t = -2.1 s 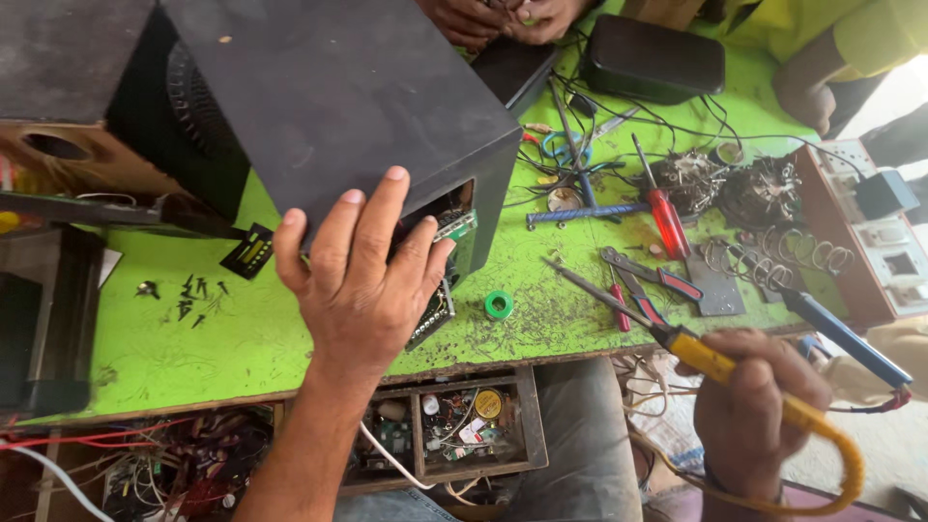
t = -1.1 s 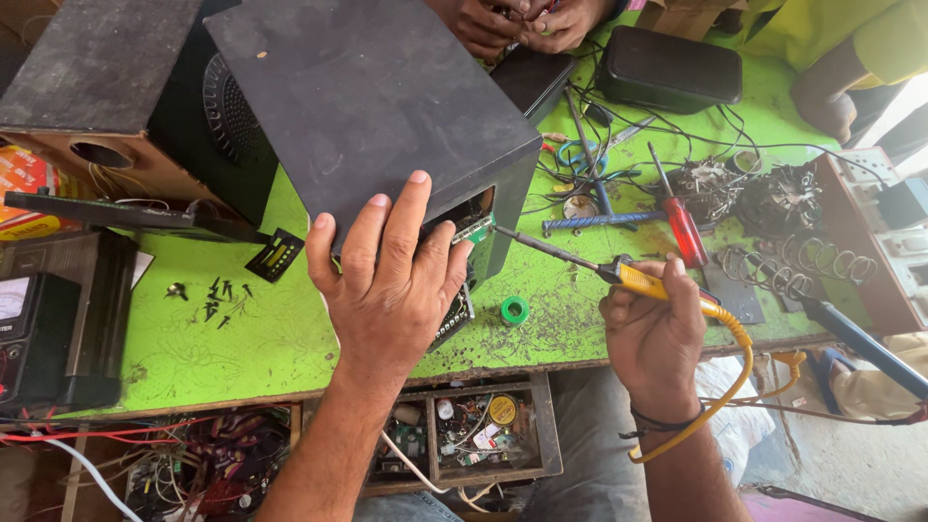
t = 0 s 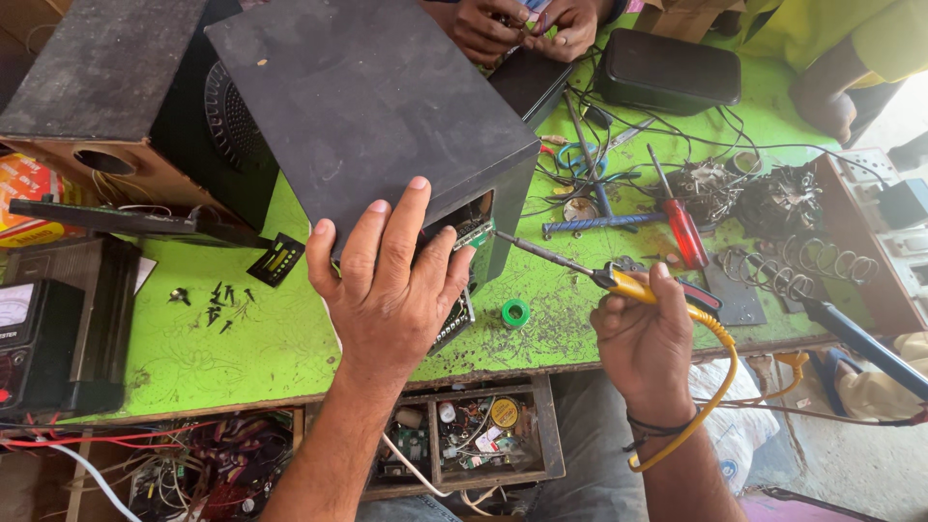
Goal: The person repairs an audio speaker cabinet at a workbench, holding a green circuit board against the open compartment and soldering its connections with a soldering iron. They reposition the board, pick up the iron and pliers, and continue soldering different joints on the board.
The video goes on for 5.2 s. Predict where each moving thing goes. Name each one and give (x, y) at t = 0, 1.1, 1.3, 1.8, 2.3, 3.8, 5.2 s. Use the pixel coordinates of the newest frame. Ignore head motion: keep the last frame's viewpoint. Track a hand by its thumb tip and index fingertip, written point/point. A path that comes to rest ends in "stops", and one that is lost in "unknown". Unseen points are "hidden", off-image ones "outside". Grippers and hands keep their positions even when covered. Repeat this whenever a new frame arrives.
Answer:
yellow soldering iron: (619, 283) (617, 270) (618, 267) (632, 252) (648, 206) (658, 417) (602, 344)
right hand: (667, 270)/(644, 279) (655, 251)/(635, 266) (652, 247)/(631, 263) (678, 232)/(666, 240) (713, 160)/(684, 182) (699, 414)/(670, 418) (649, 372)/(633, 340)

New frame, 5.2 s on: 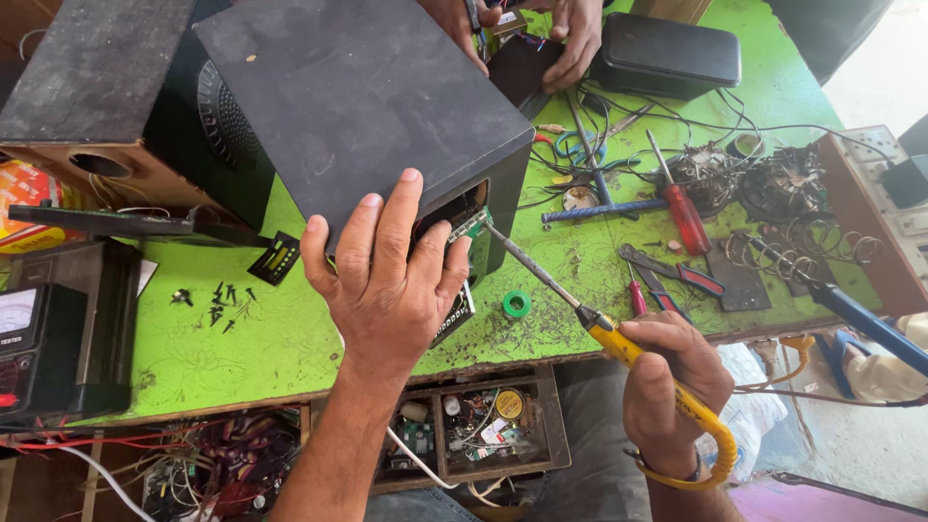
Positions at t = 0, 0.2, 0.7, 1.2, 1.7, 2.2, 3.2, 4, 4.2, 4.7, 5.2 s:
yellow soldering iron: (603, 331) (605, 334) (666, 379) (672, 395) (689, 391) (666, 391) stops
left hand: (462, 233)/(438, 236) (462, 233)/(438, 237) (461, 237)/(439, 236) (465, 248)/(434, 237) (473, 252)/(448, 229) (568, 404)/(566, 354) (574, 383)/(542, 343) (581, 343)/(565, 350) (565, 330)/(550, 343) (569, 333)/(552, 342) (561, 329)/(558, 336)
right hand: (650, 357)/(634, 325) (656, 363)/(634, 331) (723, 384)/(684, 378) (713, 386)/(680, 392) (736, 388)/(697, 389) (713, 379)/(674, 389) stops

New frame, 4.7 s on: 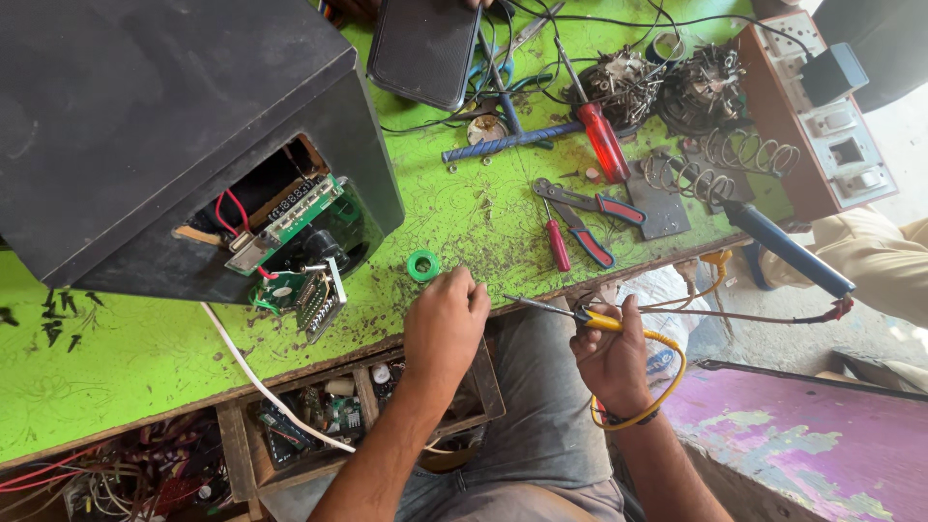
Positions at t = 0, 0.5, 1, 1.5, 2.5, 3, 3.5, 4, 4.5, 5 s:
yellow soldering iron: (592, 319) (591, 318) (579, 174) (551, 167) (535, 210) (516, 210) (518, 210) (521, 211) (513, 207) (512, 211)
green circuit board: (289, 225) (289, 225) (289, 225) (289, 225) (307, 210) stops
left hand: (485, 285)/(467, 297) (475, 284)/(473, 291) (415, 367)/(419, 359) (310, 382)/(267, 353) (321, 220)/(268, 204) (322, 222)/(271, 209) (327, 222)/(276, 209) (324, 223)/(276, 209) stops
right hand: (635, 299)/(597, 313) (634, 299)/(597, 313) (608, 168)/(599, 168) (572, 162)/(564, 156) (601, 182)/(560, 202) (581, 180)/(538, 203) (579, 181)/(536, 203) (579, 188)/(543, 203) (570, 170)/(536, 201) (558, 181)/(531, 204)

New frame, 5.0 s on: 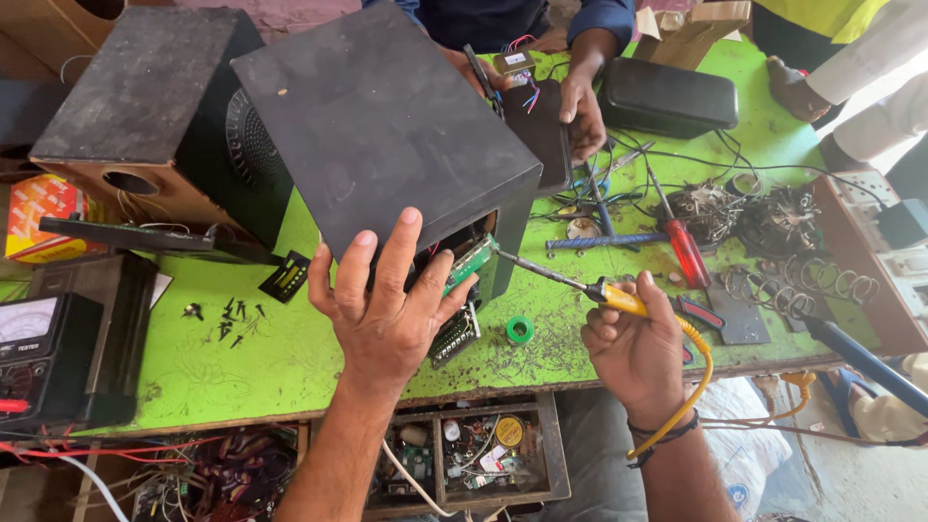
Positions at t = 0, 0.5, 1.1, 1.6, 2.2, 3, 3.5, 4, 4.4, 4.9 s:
yellow soldering iron: (609, 296) (632, 351) (600, 363) (603, 363) (638, 407) (675, 411) (629, 380) (584, 362) (580, 364) (559, 377)
right hand: (652, 277)/(628, 292) (696, 375)/(658, 351) (639, 397)/(629, 360) (642, 402)/(635, 362) (621, 445)/(642, 412) (673, 435)/(695, 412) (678, 421)/(657, 367) (614, 401)/(607, 355) (606, 404)/(605, 359) (555, 423)/(573, 380)

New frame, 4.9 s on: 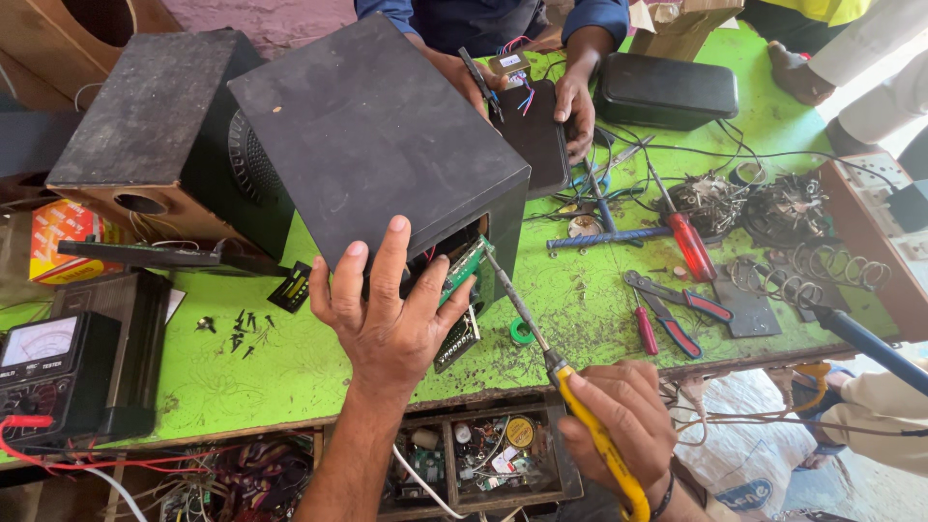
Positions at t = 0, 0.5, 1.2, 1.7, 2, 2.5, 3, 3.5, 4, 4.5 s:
yellow soldering iron: (563, 374) (575, 366) (578, 362) (592, 353) (624, 332) (610, 318) (609, 314) (622, 280) stops
right hand: (560, 419)/(576, 377) (600, 408)/(597, 363) (621, 404)/(603, 356) (647, 380)/(616, 346) (687, 351)/(642, 326) (664, 318)/(628, 310) (663, 313)/(629, 309) (674, 262)/(652, 269) (671, 262)/(644, 272) (674, 267)/(647, 275)

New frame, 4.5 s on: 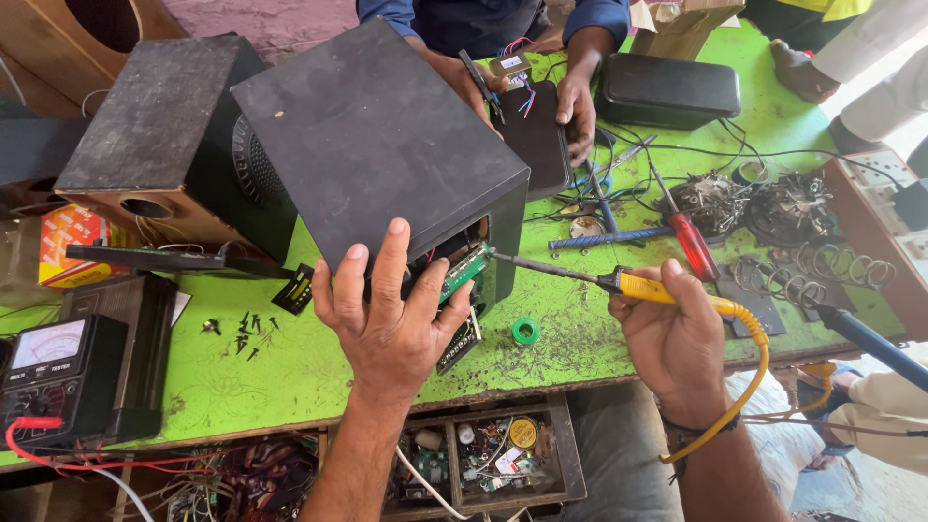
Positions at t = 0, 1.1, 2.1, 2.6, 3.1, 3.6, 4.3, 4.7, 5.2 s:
yellow soldering iron: (621, 284) (648, 332) (579, 394) (543, 388) (523, 390) (523, 392) (515, 392) (532, 401) (670, 305)
right hand: (678, 267)/(650, 275) (705, 323)/(667, 323) (563, 424)/(587, 414) (531, 418)/(540, 408) (515, 425)/(511, 411) (509, 417)/(518, 411) (502, 420)/(508, 413) (520, 428)/(535, 419) (721, 288)/(694, 294)

